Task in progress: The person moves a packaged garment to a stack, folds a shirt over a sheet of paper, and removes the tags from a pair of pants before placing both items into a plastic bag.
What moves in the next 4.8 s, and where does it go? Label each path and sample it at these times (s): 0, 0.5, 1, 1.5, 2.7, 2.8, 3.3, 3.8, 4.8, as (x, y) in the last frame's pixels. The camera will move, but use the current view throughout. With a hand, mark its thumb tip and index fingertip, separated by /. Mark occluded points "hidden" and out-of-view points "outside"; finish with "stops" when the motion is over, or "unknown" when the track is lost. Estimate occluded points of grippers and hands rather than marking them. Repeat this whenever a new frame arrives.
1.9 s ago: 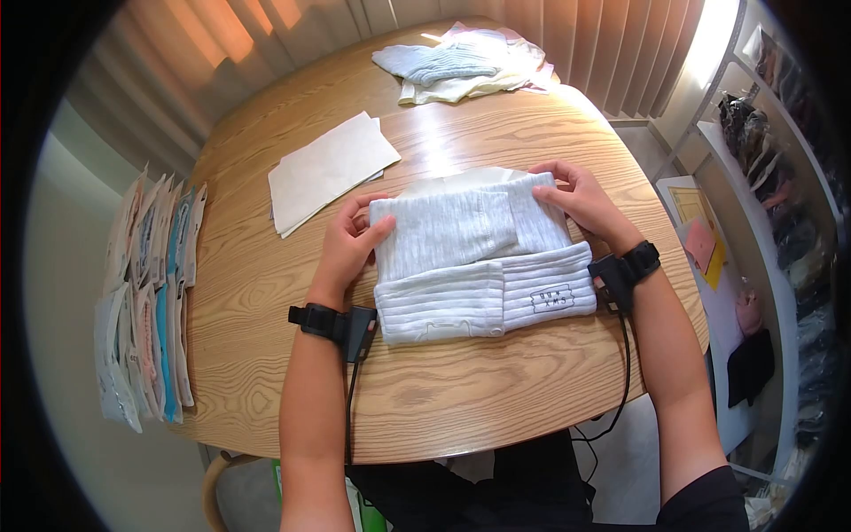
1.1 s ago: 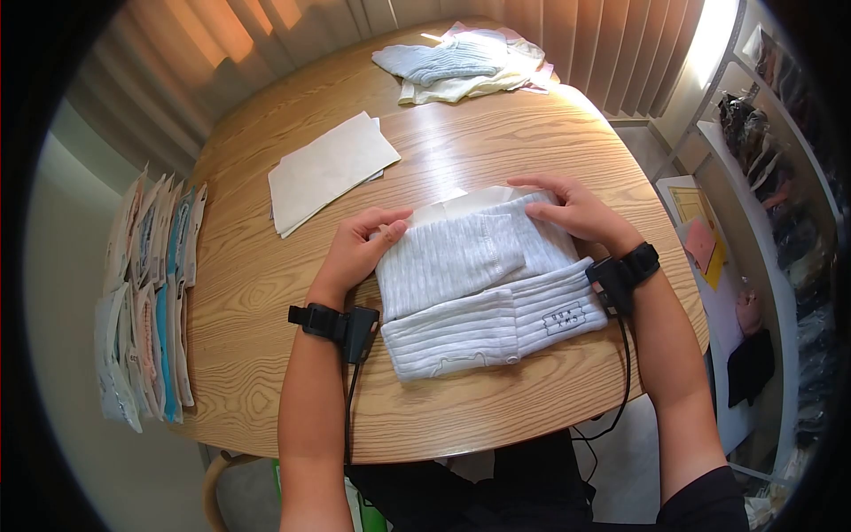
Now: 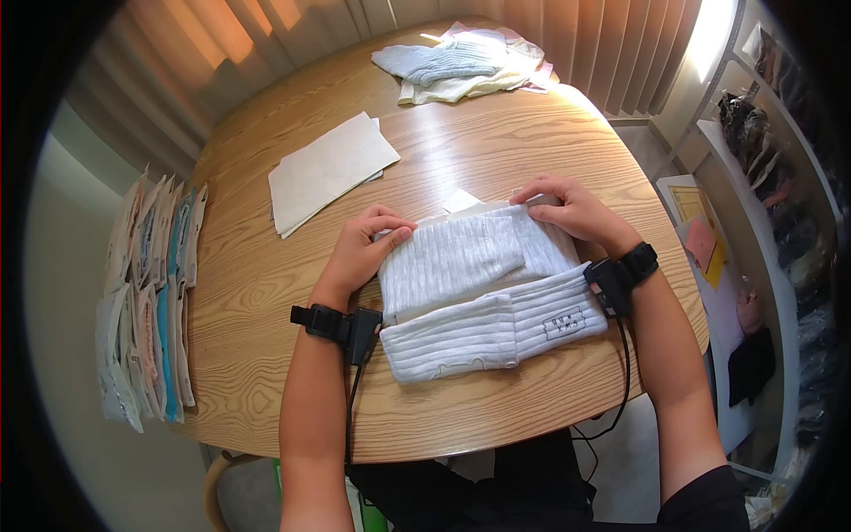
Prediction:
folded light blue ribbed shirt: (487, 290) (487, 290) (487, 294) (488, 295) (522, 182) (516, 183) (500, 184) (519, 155) (525, 160)
clear plastic bag with yellow label: hidden hidden hidden hidden hidden hidden (293, 530) (293, 530) (320, 507)
left hand: (410, 235)/(414, 228) (400, 233)/(418, 227) (398, 234)/(420, 231) (397, 234)/(418, 233) (379, 207)/(380, 194) (382, 208)/(384, 198) (408, 318)/(404, 303) (348, 482)/(330, 472) (349, 498)/(338, 495)
right hand: (536, 214)/(516, 205) (539, 216)/(513, 206) (541, 217)/(514, 209) (540, 217)/(515, 211) (608, 153)/(617, 139) (589, 154)/(594, 136) (532, 228)/(517, 195) (551, 196)/(542, 173) (550, 196)/(544, 176)

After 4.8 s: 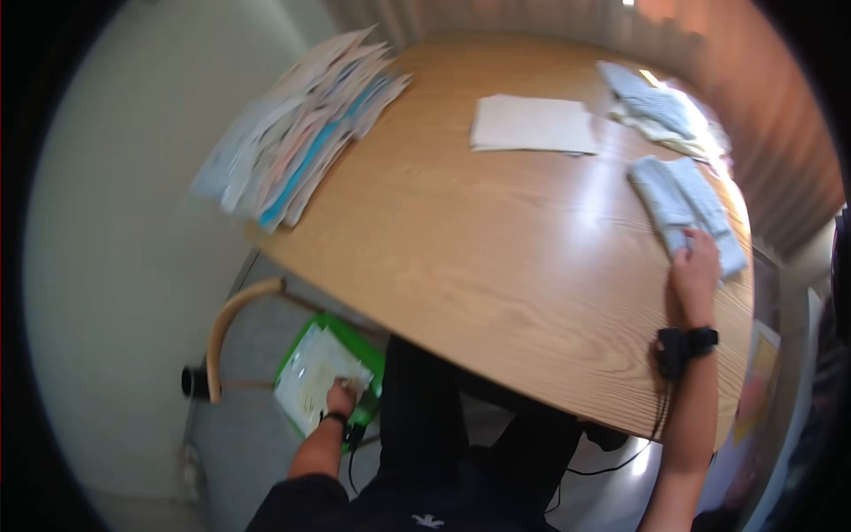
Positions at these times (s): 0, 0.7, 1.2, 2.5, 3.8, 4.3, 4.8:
folded light blue ribbed shirt: (686, 213) (679, 210) (676, 237) (633, 217) stops
clear plastic bag with yellow label: (319, 380) (318, 377) (298, 404) (515, 253) stops
paper hang tags on a string: hidden hidden hidden (658, 255) (660, 281) (660, 290) (673, 276)
left hand: (352, 389)/(344, 380) (335, 391)/(328, 385) (242, 363)/(246, 369) (646, 274)/(655, 229) (644, 263)/(652, 228) (636, 269)/(655, 229) (638, 262)/(655, 229)
right hand: (687, 250)/(690, 234) (691, 248)/(693, 230) (684, 242)/(705, 230) (662, 254)/(668, 241) (676, 280)/(669, 270) (657, 283)/(653, 277) (673, 269)/(664, 264)

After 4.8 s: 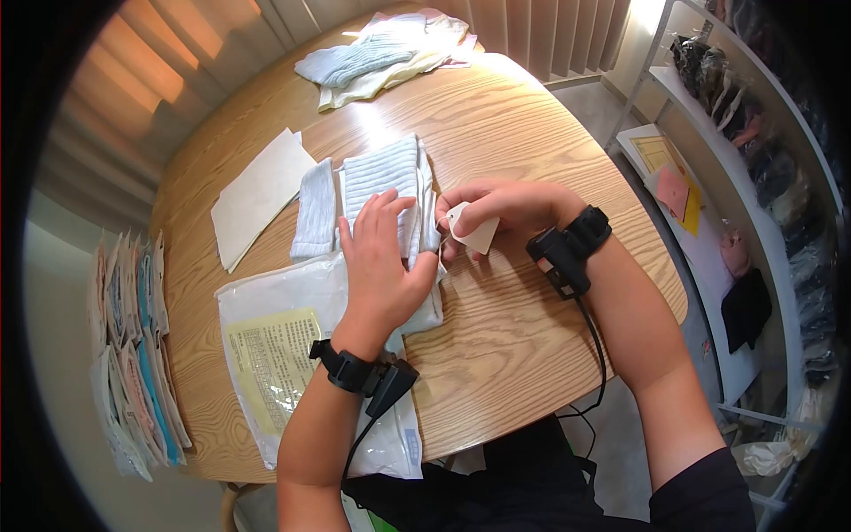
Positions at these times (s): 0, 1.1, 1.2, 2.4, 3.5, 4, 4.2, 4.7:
paper hang tags on a string: (472, 227) (438, 228) (431, 226) (441, 230) (445, 230) (453, 231) (457, 240) (456, 223)
left hand: (420, 254)/(409, 202) (402, 233)/(384, 221) (394, 229)/(377, 220) (391, 236)/(377, 221) (402, 240)/(388, 223) (405, 241)/(388, 228) stops
right hand: (457, 232)/(446, 232) (426, 245)/(408, 206) (422, 243)/(408, 204) (420, 237)/(412, 228) (424, 235)/(423, 236) (427, 221)/(423, 232) (424, 227)/(423, 224) (440, 216)/(431, 197)

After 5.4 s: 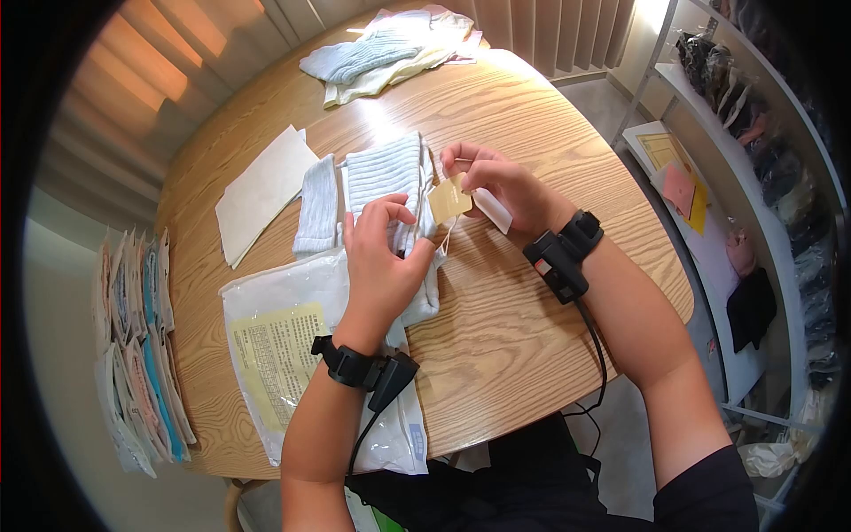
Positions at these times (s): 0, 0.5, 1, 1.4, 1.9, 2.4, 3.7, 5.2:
paper hang tags on a string: (465, 202) (463, 225) (464, 236) (443, 232) (429, 216) (431, 218) (416, 199) (389, 203)
left hand: (417, 240)/(407, 225) (436, 236)/(410, 210) (440, 248)/(439, 228) (418, 221)/(415, 215) (403, 216)/(401, 214) (405, 221)/(403, 202) (371, 207)/(388, 210) (375, 207)/(369, 219)
right hand: (461, 181)/(444, 169) (454, 179)/(436, 164) (451, 192)/(431, 179) (444, 186)/(429, 180) (431, 194)/(422, 202) (430, 195)/(425, 206) (439, 180)/(431, 175) (452, 176)/(430, 165)

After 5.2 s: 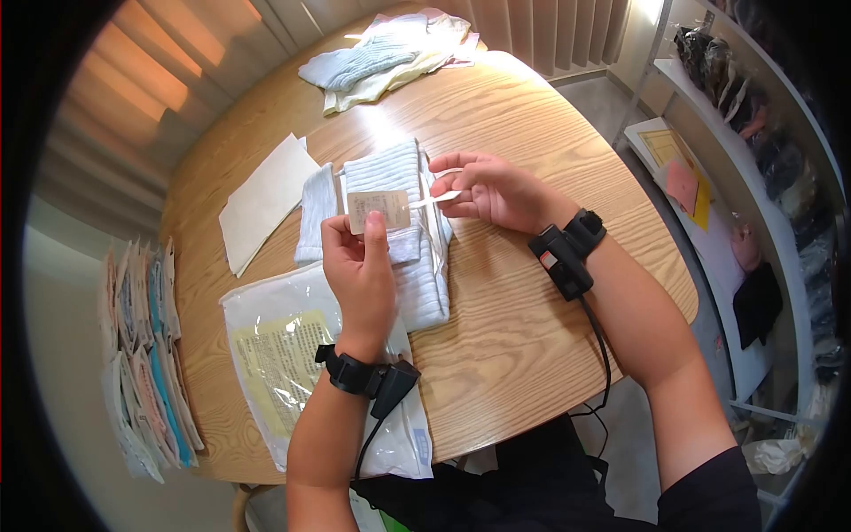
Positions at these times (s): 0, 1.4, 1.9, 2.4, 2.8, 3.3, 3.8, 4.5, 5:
paper hang tags on a string: (388, 210) (396, 211) (421, 212) (456, 204) (452, 238) (449, 251) (446, 200) (429, 192) (423, 194)
left hand: (374, 215)/(369, 226) (389, 219)/(372, 212) (409, 233)/(395, 217) (433, 244)/(427, 243) (411, 232)/(415, 235) (410, 230)/(416, 236) (399, 227)/(409, 237) (400, 225)/(411, 234) (421, 232)/(412, 225)
right hand: (450, 182)/(429, 171) (438, 190)/(425, 173) (436, 210)/(416, 198) (454, 200)/(444, 196) (458, 154)/(455, 183) (434, 248)/(412, 226) (441, 222)/(424, 206) (443, 197)/(431, 181) (427, 208)/(414, 184)

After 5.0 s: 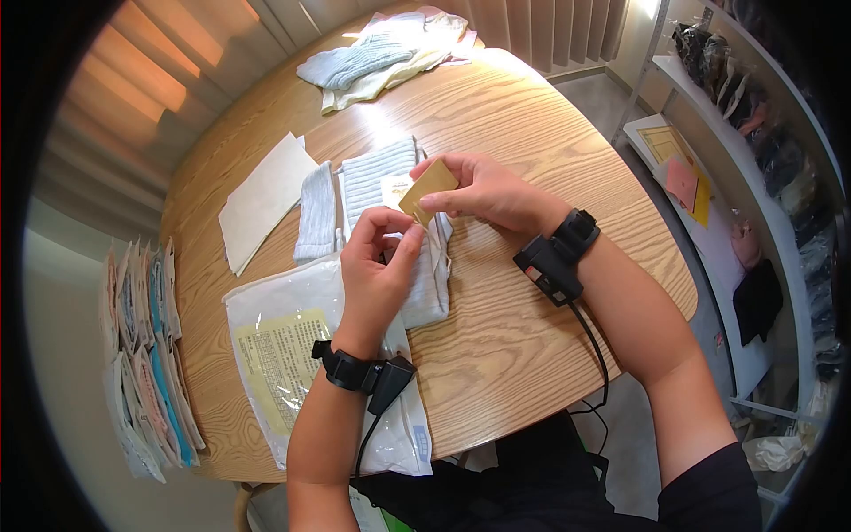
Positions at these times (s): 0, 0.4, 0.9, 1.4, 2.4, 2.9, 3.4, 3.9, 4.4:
paper hang tags on a string: (420, 192) (418, 189) (425, 193) (424, 196) (382, 200) (395, 191) (414, 172) (442, 167) (458, 167)
left hand: (418, 230)/(409, 223) (418, 231)/(399, 216) (410, 232)/(392, 190) (408, 224)/(402, 212) (401, 219)/(382, 209) (427, 235)/(407, 209) (441, 246)/(413, 201) stops
right hand: (424, 206)/(412, 182) (430, 209)/(410, 174) (427, 201)/(413, 180) (424, 209)/(408, 182) (417, 212)/(408, 199) (420, 204)/(415, 211) (433, 191)/(412, 190) (448, 198)/(402, 193) (432, 169)/(398, 187)

